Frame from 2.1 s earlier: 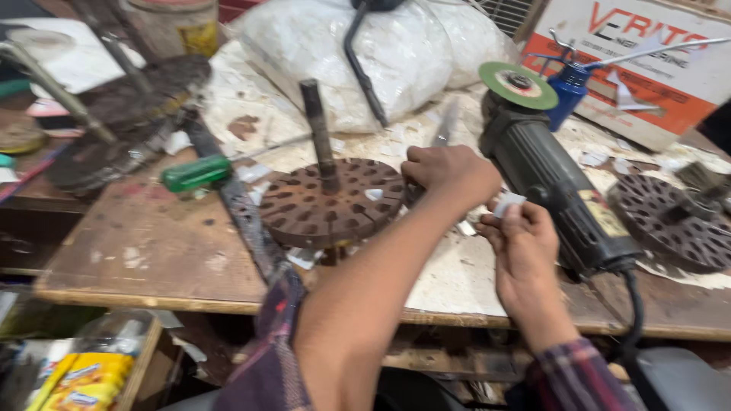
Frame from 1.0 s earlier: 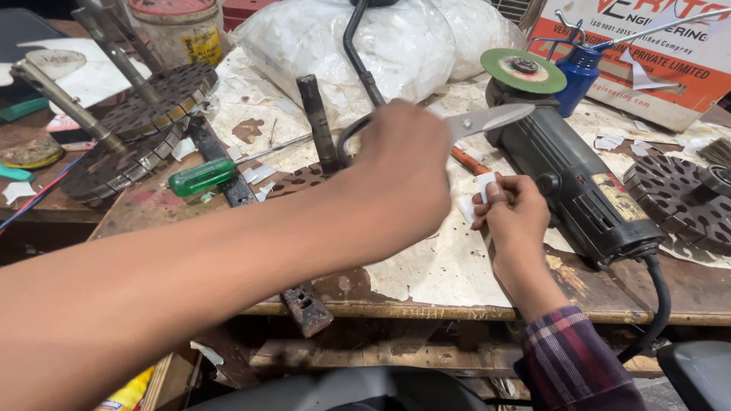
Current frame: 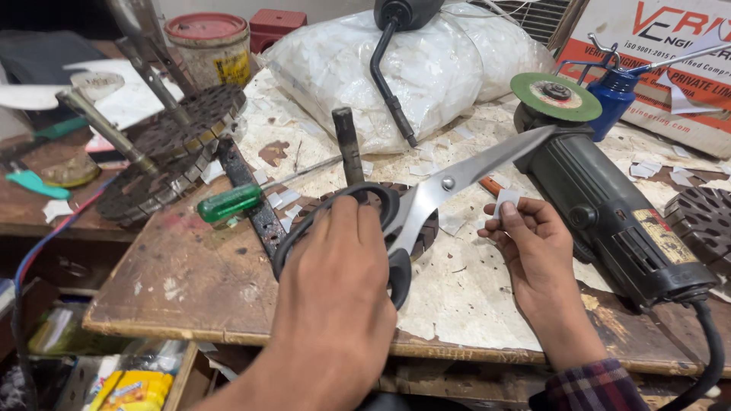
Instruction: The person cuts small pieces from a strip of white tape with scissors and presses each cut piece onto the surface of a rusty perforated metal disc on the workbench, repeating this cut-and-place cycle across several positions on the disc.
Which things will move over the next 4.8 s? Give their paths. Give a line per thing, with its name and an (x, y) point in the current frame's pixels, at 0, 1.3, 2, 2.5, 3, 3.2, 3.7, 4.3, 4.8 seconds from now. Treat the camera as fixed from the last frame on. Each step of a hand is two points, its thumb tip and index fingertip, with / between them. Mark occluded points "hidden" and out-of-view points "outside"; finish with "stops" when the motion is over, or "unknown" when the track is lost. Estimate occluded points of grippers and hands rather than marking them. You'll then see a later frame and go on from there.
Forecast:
large steel scissors with black handles: (428, 194) (359, 251) (317, 308) (310, 347) (289, 401) outside outside outside outside
small white piece of tape: (507, 202) (467, 214) hidden hidden hidden hidden hidden hidden hidden
left hand: (366, 291)/(372, 233) (253, 301)/(285, 265) (210, 395)/(243, 322) outside/(235, 359) outside/(203, 409) outside outside outside outside
right hand: (509, 207)/(508, 202) (460, 232)/(463, 218) (452, 285)/(461, 248) (447, 314)/(444, 287) (444, 361)/(443, 326) (442, 385)/(441, 346) (432, 409)/(431, 363) outside/(442, 373) outside/(459, 382)

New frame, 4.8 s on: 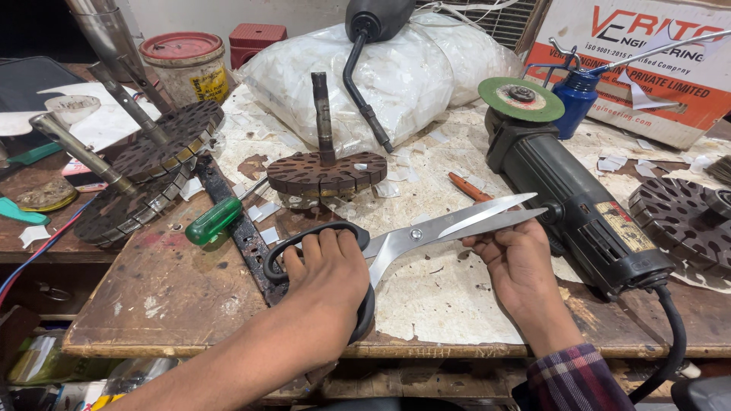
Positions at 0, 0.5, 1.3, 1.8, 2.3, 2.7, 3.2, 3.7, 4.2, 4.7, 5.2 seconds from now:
large steel scissors with black handles: (401, 239) (402, 244) (391, 240) (391, 241) (384, 251) (384, 257) (384, 268) (386, 271) (388, 275) (396, 278) (405, 274)
left hand: (319, 328)/(336, 256) (317, 316)/(338, 263) (320, 302)/(324, 263) (326, 301)/(327, 262) (327, 308)/(329, 285) (322, 313)/(328, 288) (318, 323)/(333, 295) (320, 329)/(337, 299) (322, 334)/(347, 295) (330, 343)/(352, 302) (334, 338)/(345, 304)
right hand: (497, 232)/(487, 205) (499, 243)/(493, 209) (495, 230)/(500, 195) (500, 222)/(501, 200) (499, 223)/(492, 214) (502, 228)/(495, 216) (505, 238)/(500, 228) (511, 243)/(501, 231) (516, 246)/(509, 236) (527, 249)/(520, 239) (536, 241)/(525, 232)

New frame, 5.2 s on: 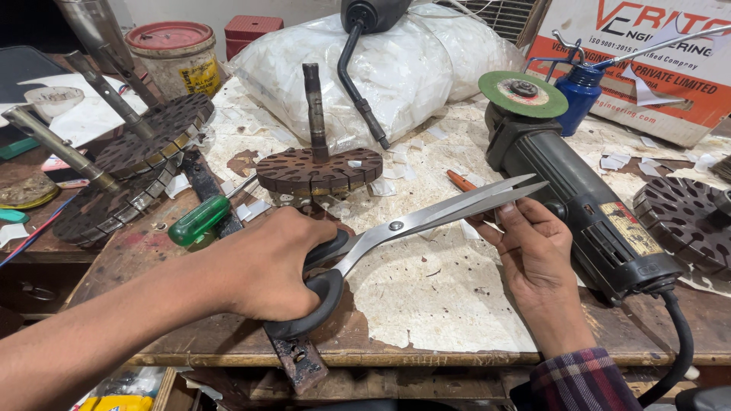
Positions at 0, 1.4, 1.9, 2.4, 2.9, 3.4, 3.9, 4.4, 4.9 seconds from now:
large steel scissors with black handles: (384, 231) (407, 212) (409, 210) (409, 211) (402, 210) (399, 214) (395, 226) (398, 225) (407, 216)
small white piece of tape: hidden hidden hidden (533, 177) (525, 177) (530, 194) (513, 197) (504, 197) (506, 215)
left hand: (318, 287)/(329, 261) (337, 270)/(340, 251) (332, 274)/(327, 257) (331, 284)/(342, 255) (322, 276)/(316, 251) (315, 293)/(304, 250) (313, 313)/(299, 249) (316, 310)/(305, 249) (323, 283)/(318, 250)
right hand: (506, 204)/(497, 196) (538, 184)/(527, 177) (544, 181)/(534, 173) (534, 179)/(522, 181) (528, 182)/(514, 179) (530, 190)/(523, 172) (515, 208)/(508, 191) (508, 210)/(497, 193) (515, 198)/(504, 178)

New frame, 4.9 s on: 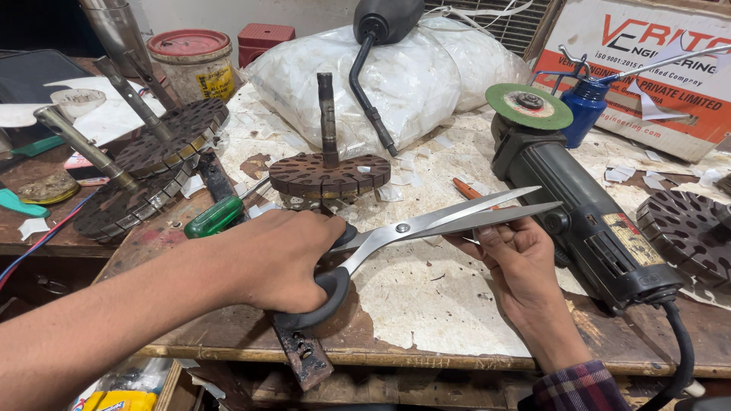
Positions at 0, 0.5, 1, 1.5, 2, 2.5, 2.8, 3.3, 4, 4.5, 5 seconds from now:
large steel scissors with black handles: (391, 233) (393, 228) (392, 225) (390, 222) (391, 222) (393, 222) (394, 221) (393, 223) (396, 231) (410, 254) (422, 279)
left hand: (321, 282)/(319, 256) (327, 281)/(321, 255) (326, 275)/(318, 252) (323, 278)/(316, 254) (322, 275)/(322, 249) (322, 274)/(320, 248) (325, 272)/(322, 244) (324, 272)/(315, 252) (322, 287)/(318, 256) (327, 306)/(352, 218) (333, 342)/(343, 274)
right hand: (483, 222)/(478, 205) (483, 220)/(478, 201) (483, 217)/(480, 198) (483, 216)/(485, 193) (483, 215)/(479, 194) (484, 217)/(484, 199) (486, 217)/(487, 203) (484, 216)/(486, 204) (492, 220)/(493, 209) (509, 235)/(511, 221) (529, 256)/(531, 237)

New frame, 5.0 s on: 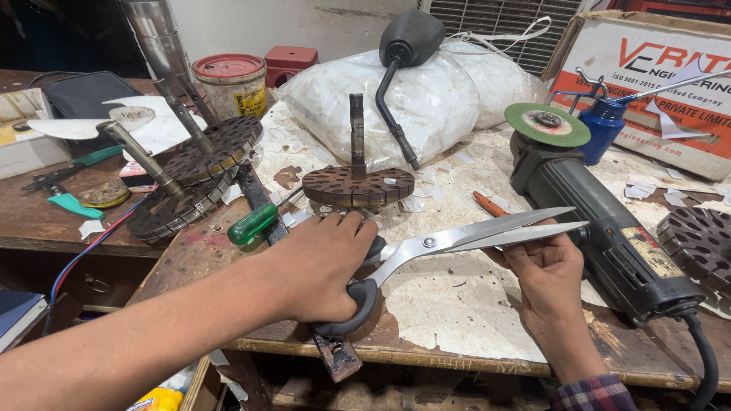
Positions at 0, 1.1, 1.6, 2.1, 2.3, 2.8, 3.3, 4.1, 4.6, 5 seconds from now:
large steel scissors with black handles: (417, 247) (417, 260) (419, 254) (436, 267) (427, 238) (408, 241) (422, 279) (412, 285) (414, 281) (414, 276)
small white piece of tape: hidden hidden hidden (520, 253) (517, 262) (518, 262) (525, 262) (512, 277) stops
left hand: (347, 290)/(356, 242) (347, 305)/(360, 253) (333, 293)/(369, 226) (345, 281)/(379, 221) (354, 281)/(365, 209) (362, 297)/(346, 222) (351, 330)/(353, 282) (342, 328)/(389, 262) (335, 321)/(387, 254) (339, 312)/(353, 258)
right hand: (508, 238)/(511, 224) (506, 254)/(507, 236) (507, 265)/(512, 243) (520, 258)/(509, 257) (523, 261)/(510, 258) (524, 260)/(510, 251) (529, 261)/(520, 252) (520, 269)/(514, 258) (523, 266)/(517, 253) (528, 266)/(520, 253)

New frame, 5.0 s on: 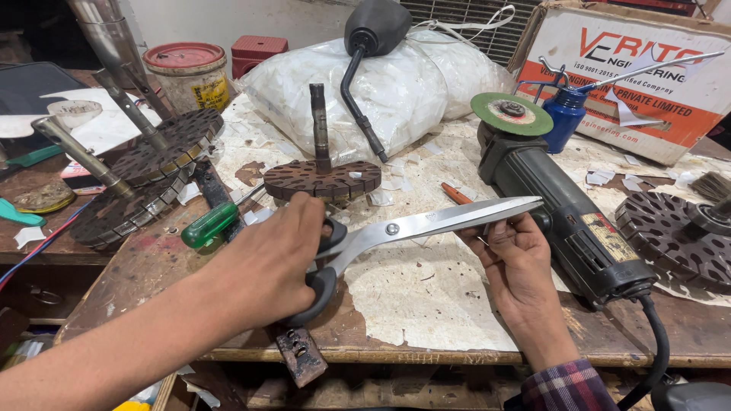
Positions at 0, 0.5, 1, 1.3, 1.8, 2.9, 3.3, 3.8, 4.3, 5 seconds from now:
large steel scissors with black handles: (380, 233) (375, 234) (388, 238) (389, 235) (384, 237) (381, 247) stops
left hand: (302, 275)/(314, 217) (296, 262)/(310, 229) (309, 286)/(332, 220) (315, 285)/(331, 219) (311, 290)/(330, 211) (312, 298)/(320, 257) (314, 299)/(323, 257) (317, 305)/(325, 263) (315, 307)/(325, 262) (313, 297)/(316, 268)
right hand: (496, 219)/(488, 208) (478, 230)/(490, 221) (496, 227)/(504, 209) (491, 235)/(504, 210) (485, 247)/(494, 225) (482, 239)/(485, 220) (480, 240)/(483, 222) (479, 240)/(483, 223) (479, 242)/(482, 224) (484, 232)/(485, 223)

